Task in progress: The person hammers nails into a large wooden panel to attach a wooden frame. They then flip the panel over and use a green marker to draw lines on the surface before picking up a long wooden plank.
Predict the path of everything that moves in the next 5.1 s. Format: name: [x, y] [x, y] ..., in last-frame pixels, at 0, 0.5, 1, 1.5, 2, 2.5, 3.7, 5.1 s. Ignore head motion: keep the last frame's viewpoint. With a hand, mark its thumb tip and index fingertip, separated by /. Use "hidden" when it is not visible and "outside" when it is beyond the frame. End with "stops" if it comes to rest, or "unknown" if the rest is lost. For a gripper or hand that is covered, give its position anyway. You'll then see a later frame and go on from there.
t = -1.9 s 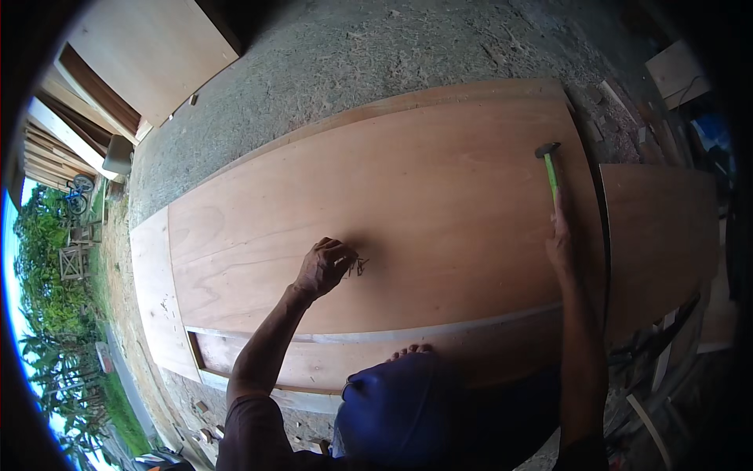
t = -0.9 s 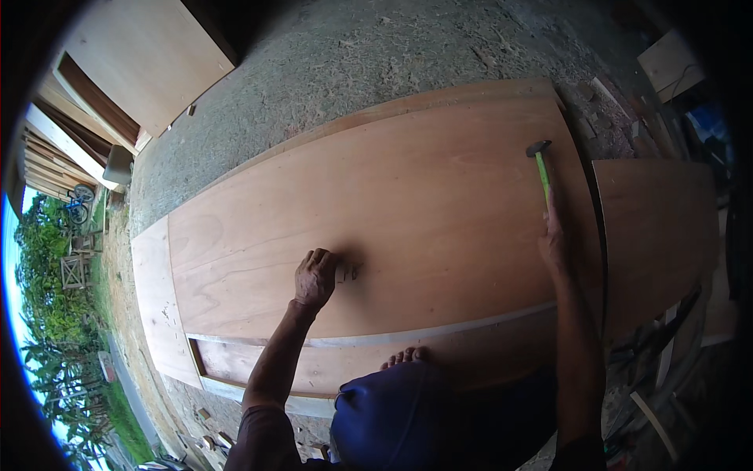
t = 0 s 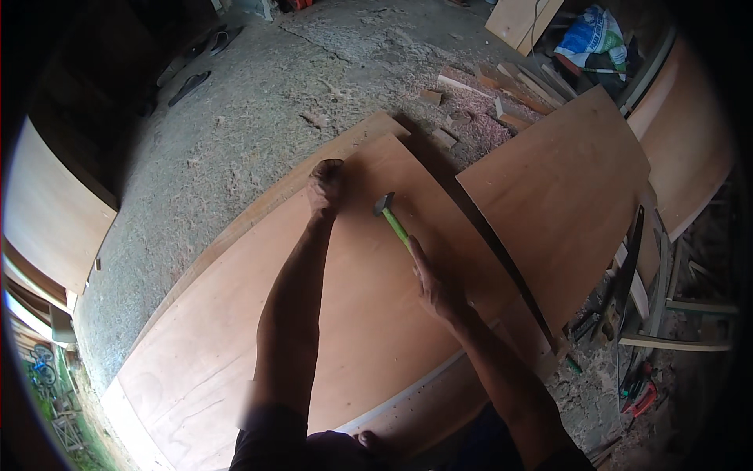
green-handled hammer: [395, 224] [378, 177] [365, 161] [354, 127] [374, 172] [460, 257] [434, 256] [436, 166]
small nail: hidden hidden hidden hidden hidden [249, 360] [328, 340] [407, 165]
left hand: [339, 168]/[339, 168] [346, 161]/[344, 159] [350, 163]/[348, 162] [336, 166]/[337, 159] [344, 185]/[340, 162] [252, 362]/[252, 361] [325, 340]/[325, 335] [411, 171]/[406, 165]
right hand: [419, 277]/[415, 242] [398, 230]/[399, 190] [387, 201]/[382, 167] [378, 194]/[378, 150] [403, 231]/[392, 188] [479, 300]/[472, 270] [443, 308]/[445, 272] [457, 212]/[454, 179]

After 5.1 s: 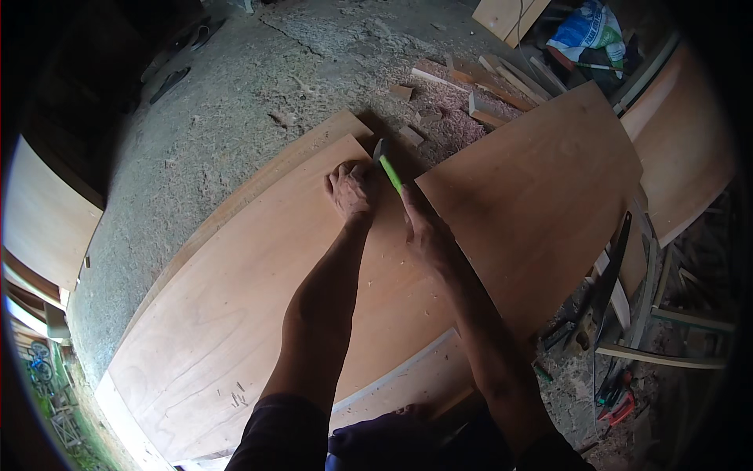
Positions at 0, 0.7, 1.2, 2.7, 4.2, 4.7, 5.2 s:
green-handled hammer: [389, 171] [386, 167] [383, 177] [417, 226] [457, 271] [435, 231] [440, 219]
small nail: hidden hidden hidden hidden [391, 215] [407, 208] hidden
left hand: [371, 173]/[366, 166] [368, 171]/[364, 162] [360, 184]/[360, 164] [217, 360]/[220, 353] [394, 219]/[394, 215] [411, 214]/[406, 209] [408, 218]/[401, 199]
right hand: [411, 218]/[408, 184] [406, 216]/[405, 181] [408, 228]/[402, 185] [435, 275]/[428, 243] [446, 311]/[463, 283] [440, 285]/[450, 250] [439, 282]/[446, 248]

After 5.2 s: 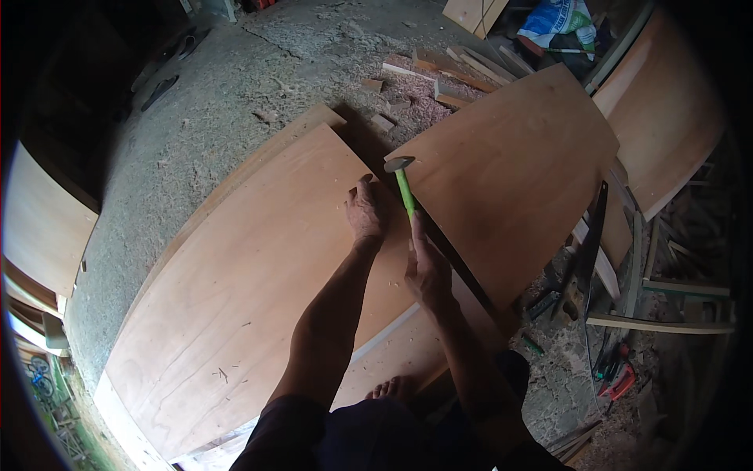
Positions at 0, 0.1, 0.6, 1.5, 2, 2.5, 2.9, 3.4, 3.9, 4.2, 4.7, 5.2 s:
green-handled hammer: [405, 188] [398, 195] [397, 196] [403, 233] [420, 240] [420, 245] [460, 251] [438, 247] [430, 239] [435, 233] [440, 226] [414, 248]
small nail: hidden hidden hidden hidden hidden [201, 346] [383, 234] [410, 222] hidden hidden hidden hidden
left hand: [379, 194]/[371, 177] [377, 193]/[370, 175] [381, 194]/[373, 179] [212, 377]/[211, 372] [218, 371]/[218, 369] [200, 343]/[201, 344] [383, 241]/[385, 236] [410, 226]/[407, 224] [407, 228]/[405, 221] [402, 230]/[393, 210] [401, 233]/[394, 213] [363, 285]/[361, 268]
right hand: [410, 248]/[413, 214] [409, 244]/[413, 210] [418, 249]/[415, 218] [416, 275]/[417, 247] [422, 281]/[429, 252] [422, 285]/[432, 259] [455, 300]/[472, 271] [439, 299]/[455, 266] [438, 295]/[450, 258] [441, 289]/[452, 254] [439, 291]/[452, 256] [431, 298]/[430, 262]

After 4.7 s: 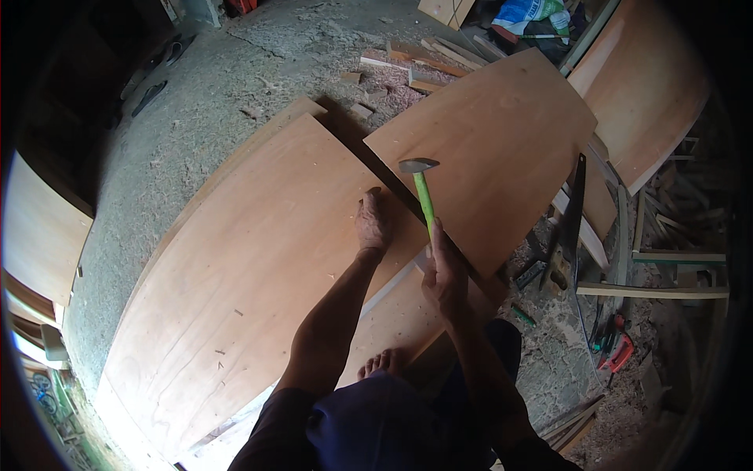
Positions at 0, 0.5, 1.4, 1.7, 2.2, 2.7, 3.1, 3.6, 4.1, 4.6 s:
green-handled hammer: [424, 195] [402, 220] [420, 228] [464, 228] [468, 255] [446, 245] [451, 246] [470, 254] [451, 243] [405, 228]
small nail: hidden hidden hidden [280, 291] [422, 225] [429, 227] hidden hidden hidden hidden
left hand: [389, 209]/[382, 190] [355, 258]/[352, 241] [220, 352]/[219, 351] [279, 294]/[279, 290] [426, 235]/[425, 228] [428, 235]/[426, 226] [428, 234]/[424, 221] [424, 234]/[419, 222] [423, 233]/[422, 218] [283, 363]/[259, 350]
right hand: [428, 259]/[436, 221] [421, 269]/[417, 231] [427, 267]/[433, 241] [459, 276]/[474, 247] [460, 296]/[476, 270] [449, 295]/[461, 263] [449, 294]/[460, 262] [449, 291]/[462, 264] [448, 296]/[461, 266] [426, 265]/[420, 237]

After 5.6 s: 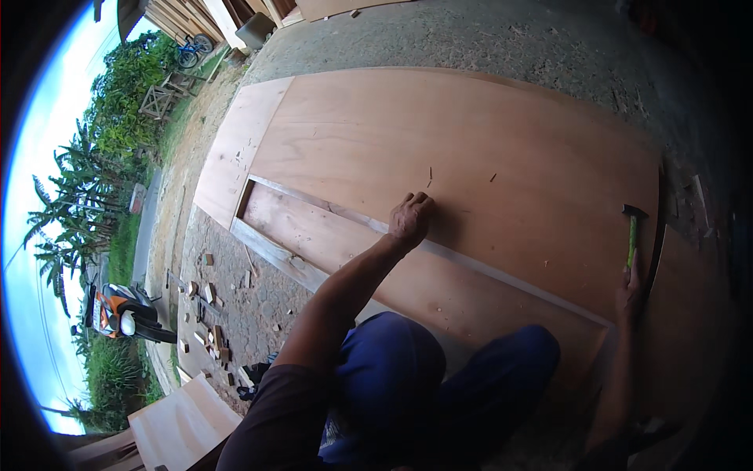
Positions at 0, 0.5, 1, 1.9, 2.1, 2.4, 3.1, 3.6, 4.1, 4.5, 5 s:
green-handled hammer: [633, 234] [642, 237] [574, 245] [414, 235] [405, 225] [404, 228] [410, 223] [432, 245] [444, 259] [456, 260] [450, 261]
small nail: hidden [381, 204] [389, 211] [406, 217] [404, 215] [405, 216] [409, 214] hidden hidden hidden hidden
left hand: [429, 211]/[432, 207] [381, 203]/[382, 199] [385, 212]/[387, 211] [404, 221]/[403, 216] [406, 222]/[404, 215] [407, 221]/[403, 215] [409, 220]/[407, 216] [377, 223]/[371, 194] [351, 217]/[355, 230] [381, 206]/[386, 236] [388, 202]/[400, 228]
right hand: [628, 268]/[637, 249] [635, 269]/[643, 251] [551, 283]/[570, 265] [430, 275]/[428, 246] [430, 275]/[421, 241] [431, 274]/[419, 241] [431, 271]/[423, 239] [441, 284]/[446, 257] [443, 298]/[453, 275] stops

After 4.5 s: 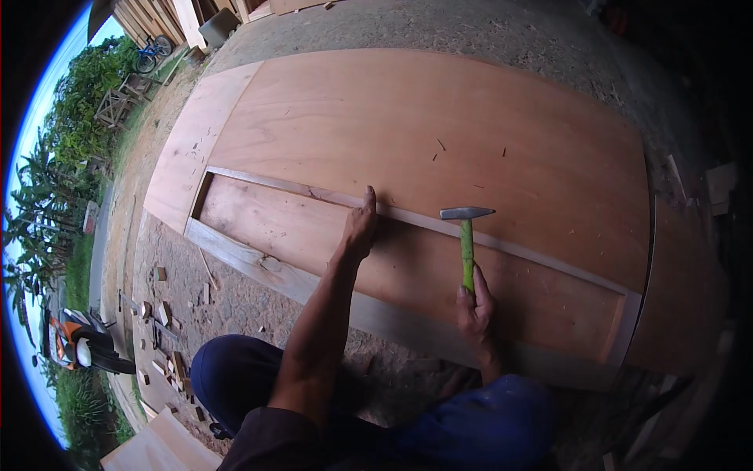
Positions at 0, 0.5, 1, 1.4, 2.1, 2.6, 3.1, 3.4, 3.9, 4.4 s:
green-handled hammer: [467, 243] [460, 244] [445, 249] [459, 249] [425, 274] [428, 261] [429, 217] [407, 203] [420, 249] [407, 200]
left hand: [369, 188]/[375, 225] [375, 185]/[387, 216] [367, 182]/[370, 207] [374, 181]/[378, 207] [367, 192]/[368, 226] [370, 191]/[369, 225] [372, 189]/[377, 221] stops
right hand: [463, 289]/[471, 263] [462, 288]/[471, 262] [445, 293]/[454, 269] [451, 295]/[460, 271] [466, 310]/[455, 282] [479, 275]/[451, 263] [464, 262]/[452, 225] [449, 251]/[431, 215] [473, 265]/[445, 251] [450, 243]/[432, 206]

